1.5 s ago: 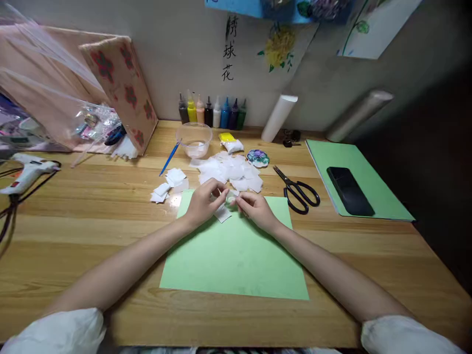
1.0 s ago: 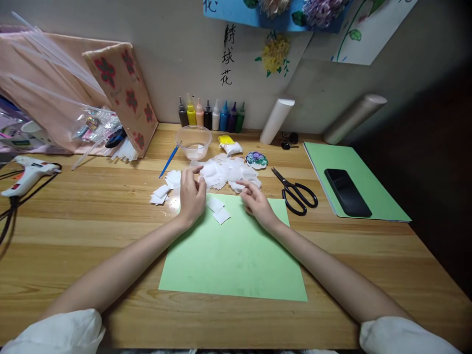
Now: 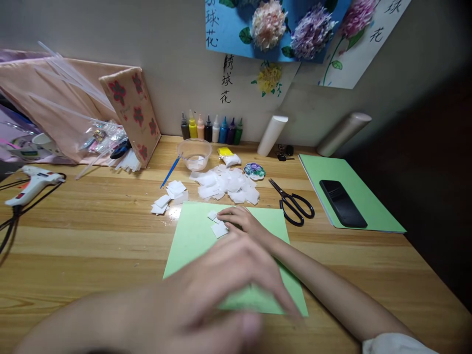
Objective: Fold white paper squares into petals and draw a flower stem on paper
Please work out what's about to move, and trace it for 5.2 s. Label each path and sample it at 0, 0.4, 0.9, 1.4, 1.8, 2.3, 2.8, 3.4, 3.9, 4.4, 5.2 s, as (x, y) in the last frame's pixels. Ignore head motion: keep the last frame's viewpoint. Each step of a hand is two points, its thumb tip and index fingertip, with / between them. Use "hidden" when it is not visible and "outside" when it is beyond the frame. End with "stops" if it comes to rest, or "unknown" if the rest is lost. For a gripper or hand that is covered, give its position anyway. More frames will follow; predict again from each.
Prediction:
white paper square: (214, 216) (229, 199) (232, 201) (233, 206) (232, 208) (232, 209) (232, 209) (234, 208) (230, 206) (232, 203) (235, 202)
left hand: (230, 332)/(241, 318) (228, 201)/(227, 205) (229, 201)/(226, 209) (233, 208)/(232, 207) (230, 210)/(226, 212) (229, 210)/(227, 213) (229, 209)/(226, 212) (233, 212)/(233, 207) (224, 197)/(224, 199) (213, 188)/(212, 190) (222, 196)/(225, 201)
right hand: (226, 225)/(216, 220) (238, 206)/(229, 195) (236, 205)/(236, 209) (236, 205)/(233, 210) (235, 206)/(233, 217) (233, 210)/(229, 213) (233, 212)/(229, 212) (234, 209)/(234, 212) (234, 208)/(236, 213) (237, 205)/(239, 211) (240, 201)/(240, 208)

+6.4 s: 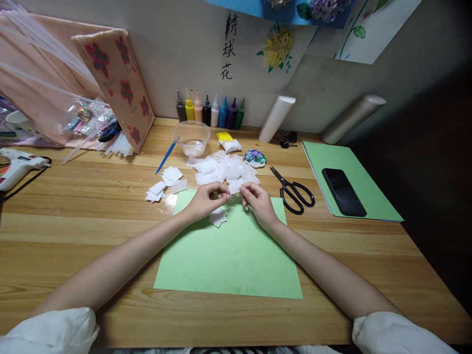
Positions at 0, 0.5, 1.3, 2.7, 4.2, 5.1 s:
white paper square: (218, 217) (218, 217) (218, 217) (218, 217) (219, 209) (228, 193)
left hand: (234, 197)/(229, 197) (234, 197)/(229, 197) (234, 198)/(230, 199) (206, 181)/(205, 173) (214, 180)/(220, 190) (231, 195)/(222, 203)
right hand: (240, 188)/(239, 193) (240, 188)/(240, 193) (235, 196)/(235, 192) (223, 220)/(223, 210) (229, 205)/(231, 207) (232, 198)/(234, 198)

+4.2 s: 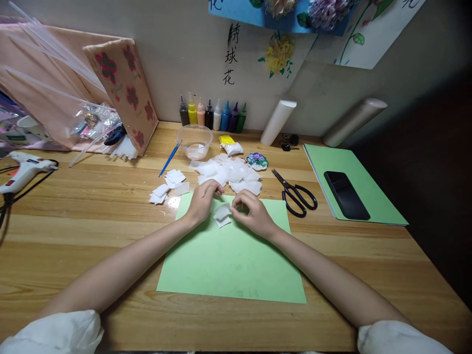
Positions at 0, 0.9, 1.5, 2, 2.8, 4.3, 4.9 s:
white paper square: (222, 211) (231, 196) stops
left hand: (216, 183)/(223, 193) (234, 197)/(224, 206) (232, 197)/(233, 195) (232, 199)/(228, 202) stops
right hand: (231, 208)/(234, 210) (234, 200)/(236, 201) (236, 199)/(232, 201) (237, 200)/(229, 205) stops

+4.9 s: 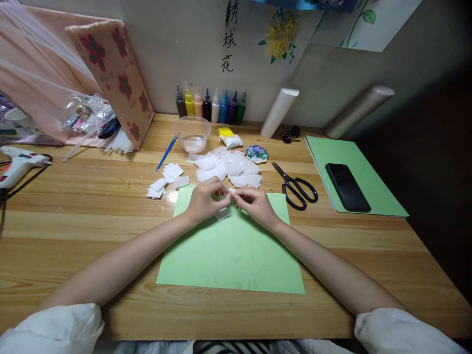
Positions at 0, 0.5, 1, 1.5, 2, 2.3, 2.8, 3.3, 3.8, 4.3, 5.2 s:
white paper square: (232, 192) (233, 192) (234, 192) (234, 193) (234, 192) (234, 195) (234, 189) (233, 194) (233, 186) (239, 182) hidden
left hand: (230, 195)/(227, 198) (231, 194)/(227, 197) (230, 195)/(228, 196) (232, 195)/(231, 194) (232, 194)/(231, 195) (231, 192)/(229, 193) (229, 190)/(228, 190) (229, 191)/(227, 194) (223, 185)/(222, 188) (220, 183)/(219, 187) (206, 178)/(207, 171)
right hand: (234, 196)/(231, 201) (234, 196)/(231, 200) (234, 196)/(232, 198) (235, 197)/(234, 201) (235, 196)/(233, 199) (235, 196)/(235, 199) (241, 189)/(241, 194) (235, 197)/(233, 200) (242, 187)/(240, 190) (248, 182)/(246, 186) (225, 213)/(223, 213)

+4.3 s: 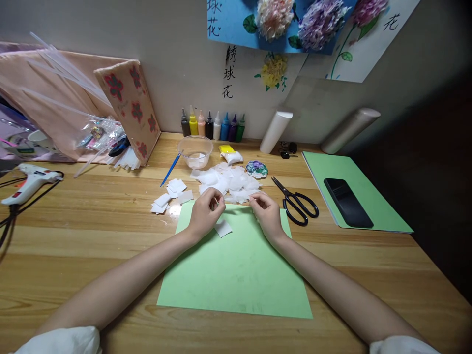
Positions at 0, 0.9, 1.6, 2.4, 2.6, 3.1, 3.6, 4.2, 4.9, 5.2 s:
white paper square: (223, 228) (222, 229) (236, 203) (238, 208) (241, 222) stops
thin white paper square: hidden hidden hidden (241, 199) (251, 196) (239, 200) (238, 200) (236, 202) (241, 198) (236, 205)
left hand: (223, 199)/(221, 203) (209, 193)/(210, 187) (235, 204)/(232, 209) (235, 206)/(227, 216) (238, 218)/(229, 226) (234, 206)/(234, 209) (233, 205)/(233, 211) (233, 205)/(230, 212) (216, 194)/(216, 198) (232, 208)/(232, 202)
right hand: (249, 197)/(248, 202) (228, 228)/(225, 228) (241, 203)/(241, 206) (246, 200)/(247, 204) (252, 195)/(252, 201) (244, 200)/(245, 206) (243, 200)/(245, 207) (240, 207)/(241, 202) (246, 198)/(247, 208) (238, 207)/(235, 211)

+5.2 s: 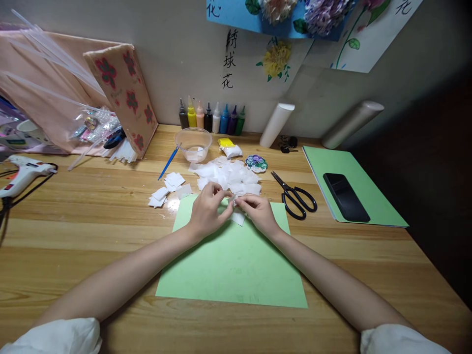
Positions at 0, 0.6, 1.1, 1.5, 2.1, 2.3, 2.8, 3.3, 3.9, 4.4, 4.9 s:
left hand: (231, 202)/(231, 196) (233, 204)/(233, 201) (231, 202)/(233, 200) (231, 203)/(233, 201) (231, 204)/(233, 202) (231, 204)/(233, 202) (231, 202)/(235, 200) (234, 206)/(237, 200) (232, 205)/(232, 203) (227, 201)/(227, 201) (214, 185)/(212, 182)
right hand: (237, 200)/(234, 205) (238, 200)/(239, 215) (236, 202)/(236, 216) (236, 202)/(238, 216) (236, 203)/(238, 217) (235, 204)/(234, 215) (237, 201)/(232, 206) (236, 202)/(233, 205) (234, 204)/(232, 207) (236, 204)/(236, 208) (240, 198)/(239, 203)

